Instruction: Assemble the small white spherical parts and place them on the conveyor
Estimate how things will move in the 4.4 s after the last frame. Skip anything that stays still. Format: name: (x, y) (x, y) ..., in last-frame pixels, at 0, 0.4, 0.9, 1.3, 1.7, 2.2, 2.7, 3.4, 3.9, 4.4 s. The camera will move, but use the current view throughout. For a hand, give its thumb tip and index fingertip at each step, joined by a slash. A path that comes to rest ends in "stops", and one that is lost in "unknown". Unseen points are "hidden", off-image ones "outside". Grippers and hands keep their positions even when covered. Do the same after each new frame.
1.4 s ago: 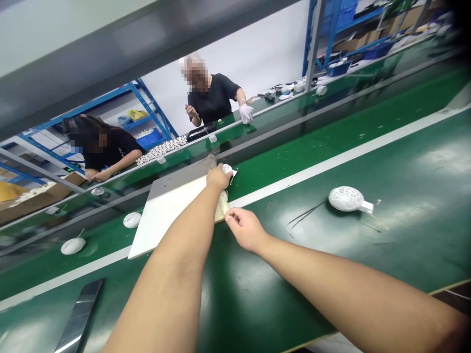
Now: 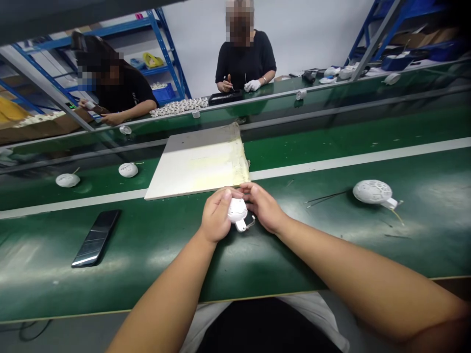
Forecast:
white spherical plastic part with stem and wires: (237, 210) (253, 220) (240, 200) (248, 208) (254, 218) (253, 215) (239, 199) (214, 188) (234, 196) (137, 172)
left hand: (233, 192)/(245, 199) (250, 201)/(263, 209) (224, 191)/(234, 184) (259, 219)/(257, 197) (270, 231)/(267, 203) (267, 231)/(262, 197) (240, 206)/(237, 184) (203, 179)/(217, 179) (242, 203)/(239, 189) (132, 163)/(137, 172)
right hand: (251, 186)/(240, 190) (258, 185)/(242, 186) (237, 207)/(238, 181) (259, 185)/(254, 170) (252, 186)/(243, 183) (262, 182)/(246, 180) (268, 179)/(253, 180) (254, 180)/(251, 189) (254, 180)/(248, 187) (245, 186)/(243, 191)

